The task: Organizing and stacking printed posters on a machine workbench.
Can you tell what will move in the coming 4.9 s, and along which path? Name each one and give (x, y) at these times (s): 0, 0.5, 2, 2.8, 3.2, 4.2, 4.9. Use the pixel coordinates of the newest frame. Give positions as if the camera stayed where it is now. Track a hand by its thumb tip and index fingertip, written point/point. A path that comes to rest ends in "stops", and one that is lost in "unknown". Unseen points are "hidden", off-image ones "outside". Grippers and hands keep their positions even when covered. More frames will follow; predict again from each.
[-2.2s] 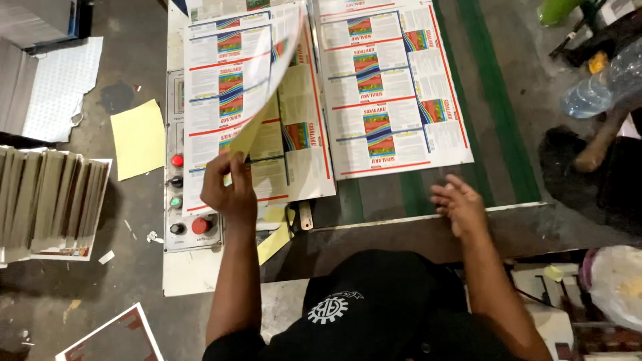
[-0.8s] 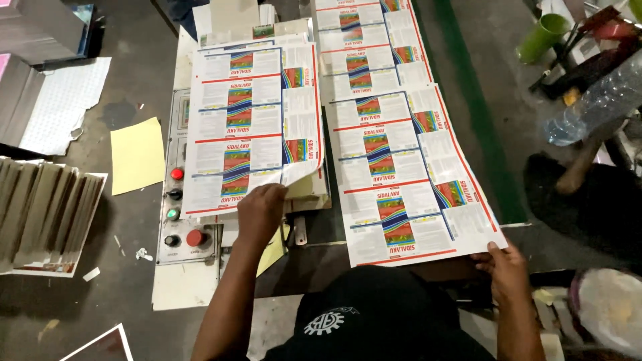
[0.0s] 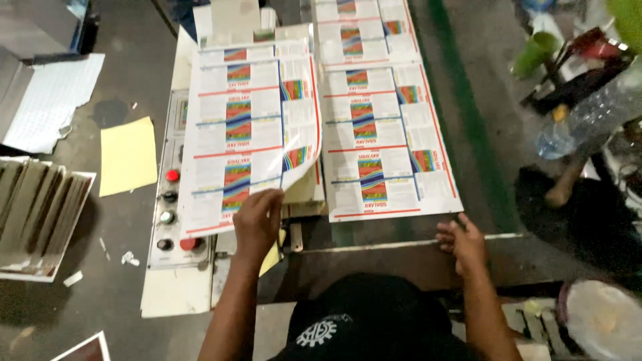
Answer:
printed label sheet: (253, 140) (310, 172) (395, 159) (396, 103) (396, 103) (396, 103) hidden
printed label sheet: hidden (216, 129) (254, 121) (300, 156) (360, 167) (414, 171) (412, 95)
printed label sheet: hidden hidden hidden (211, 133) (211, 133) (270, 126) (279, 144)
left hand: (280, 198)/(280, 194) (371, 247)/(368, 233) (267, 172)/(260, 175) (374, 237)/(368, 227) (309, 210)/(305, 192) (278, 177)/(275, 179) (314, 207)/(314, 199)
right hand: (453, 223)/(459, 214) (387, 228)/(378, 228) (466, 237)/(464, 233) (383, 231)/(376, 231) (452, 232)/(448, 227) (485, 260)/(480, 253) (432, 238)/(429, 228)

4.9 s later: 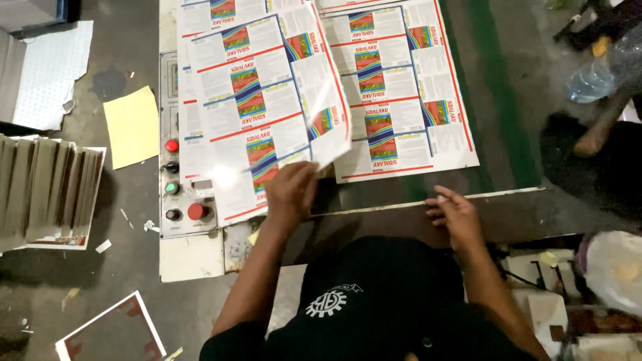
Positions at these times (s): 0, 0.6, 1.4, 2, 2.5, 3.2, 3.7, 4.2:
printed label sheet: (269, 108) (348, 125) (428, 134) (413, 119) (409, 81) (409, 81) (409, 81) hidden
printed label sheet: (196, 90) (196, 90) (262, 66) (260, 90) (274, 109) (376, 131) (419, 134) (417, 132)
printed label sheet: hidden hidden hidden hidden (191, 92) (191, 92) (252, 84) (253, 86)
left hand: (314, 174)/(313, 166) (321, 168)/(321, 155) (274, 125)/(273, 125) (300, 156)/(299, 156) (337, 180)/(334, 176) (312, 161)/(306, 138) (294, 145)/(293, 142) (297, 147)/(295, 147)
right hand: (442, 198)/(440, 187) (440, 187)/(436, 185) (498, 216)/(494, 212) (474, 202)/(470, 199) (437, 203)/(432, 193) (468, 196)/(465, 194) (499, 210)/(495, 206) (496, 213)/(490, 209)

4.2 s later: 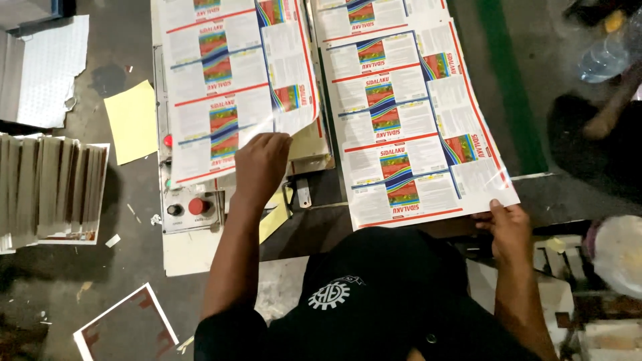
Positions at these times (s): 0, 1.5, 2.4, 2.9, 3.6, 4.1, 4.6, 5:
printed label sheet: (411, 122) (362, 3) (362, 3) (362, 3) hidden hidden hidden hidden
printed label sheet: (239, 80) (377, 117) (409, 119) (391, 90) (384, 60) (384, 60) hidden hidden
printed label sheet: hidden (231, 70) (232, 68) (239, 81) (329, 117) (392, 102) (412, 112) (408, 109)
black control knob: (175, 210) (175, 210) (175, 210) (175, 210) (175, 210) (161, 203) (164, 198) (161, 204)
left hand: (289, 141)/(288, 142) (304, 155)/(293, 130) (276, 137)/(277, 139) (288, 147)/(286, 145) (314, 172)/(310, 166) (170, 197)/(156, 205) (171, 195)/(160, 198) (271, 160)/(259, 138)
right hand: (494, 201)/(488, 197) (470, 183)/(466, 179) (489, 194)/(484, 190) (468, 167)/(464, 166) (416, 172)/(414, 163) (483, 178)/(482, 170) (494, 191)/(495, 184) (485, 186)/(483, 181)

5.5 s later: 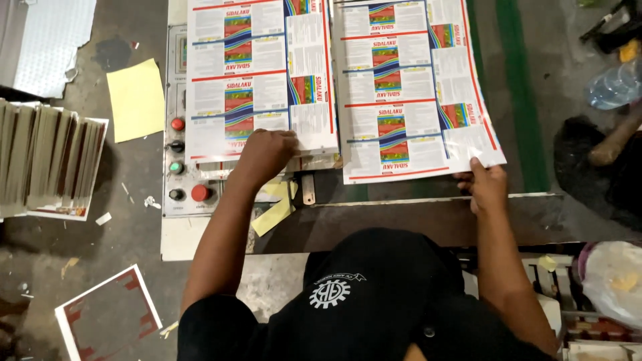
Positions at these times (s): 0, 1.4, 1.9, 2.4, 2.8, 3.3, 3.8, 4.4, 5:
printed label sheet: (413, 80) (451, 14) (451, 14) hidden hidden hidden hidden hidden hidden
printed label sheet: (259, 70) (394, 107) (430, 119) (428, 71) (454, 36) (454, 36) (454, 36) hidden hidden
printed label sheet: hidden (246, 63) (261, 62) (264, 66) (275, 70) (357, 103) (433, 121) (421, 94) (431, 45)
printed label sheet: hidden hidden hidden hidden hidden (236, 72) (268, 63) (268, 66) (305, 95)
left hand: (294, 151)/(288, 152) (314, 158)/(297, 128) (286, 131)/(289, 129) (288, 147)/(289, 147) (319, 149)/(319, 143) (337, 165)/(337, 152) (288, 145)/(289, 143) (280, 146)/(284, 142) (364, 187)/(369, 170)
right hand: (473, 159)/(472, 153) (472, 190)/(472, 182) (495, 206)/(492, 199) (477, 153)/(473, 151) (420, 178)/(416, 167) (443, 176)/(442, 169) (502, 205)/(503, 198) (479, 176)/(476, 170) (397, 182)/(393, 168)

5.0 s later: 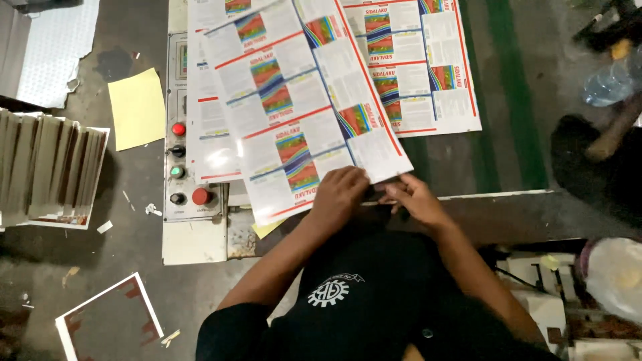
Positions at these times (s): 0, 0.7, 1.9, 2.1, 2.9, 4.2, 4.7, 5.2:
printed label sheet: (299, 105) (420, 118) (415, 73) (415, 73) (415, 73) hidden hidden hidden
printed label sheet: (209, 100) (209, 100) (254, 70) (293, 95) (411, 118) outside stops
printed label sheet: hidden hidden (296, 120) (296, 120) (296, 120) (269, 92) (322, 103) (404, 125)
left hand: (360, 193)/(364, 176) (298, 164)/(297, 149) (254, 135)/(251, 133) (347, 187)/(352, 172) (299, 170)/(298, 153) (311, 164)/(311, 155) (363, 183)/(361, 171) (293, 165)/(288, 155)
right hand: (393, 188)/(388, 173) (483, 200)/(481, 194) (464, 191)/(465, 181) (406, 195)/(402, 178) (482, 197)/(481, 191) (456, 187)/(456, 176) (420, 179)/(414, 177) (482, 204)/(479, 201)

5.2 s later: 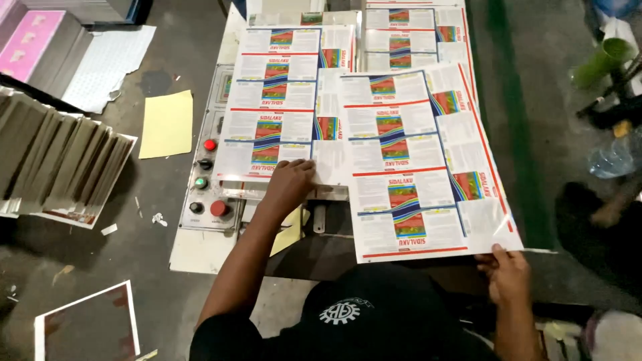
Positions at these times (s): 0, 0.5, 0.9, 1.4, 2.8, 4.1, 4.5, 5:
printed label sheet: (423, 160) (435, 183) (435, 152) (424, 114) (424, 114) hidden hidden hidden
printed label sheet: (284, 103) (280, 95) (304, 102) (285, 112) (437, 167) (436, 108) stops
printed label sheet: hidden hidden hidden hidden (285, 119) (350, 141) (398, 143) (442, 163)
left hand: (314, 187)/(310, 177) (306, 154)/(305, 153) (318, 173)/(311, 172) (306, 175)/(295, 176) (309, 192)/(313, 184) (394, 222)/(394, 207) (328, 182)/(323, 171) (310, 180)/(306, 175)
right hand: (496, 246)/(493, 243) (502, 266)/(502, 257) (495, 241)/(492, 237) (485, 219)/(490, 212) (517, 250)/(515, 243) (415, 218)/(407, 211) (481, 217)/(482, 202) (519, 253)/(519, 246)

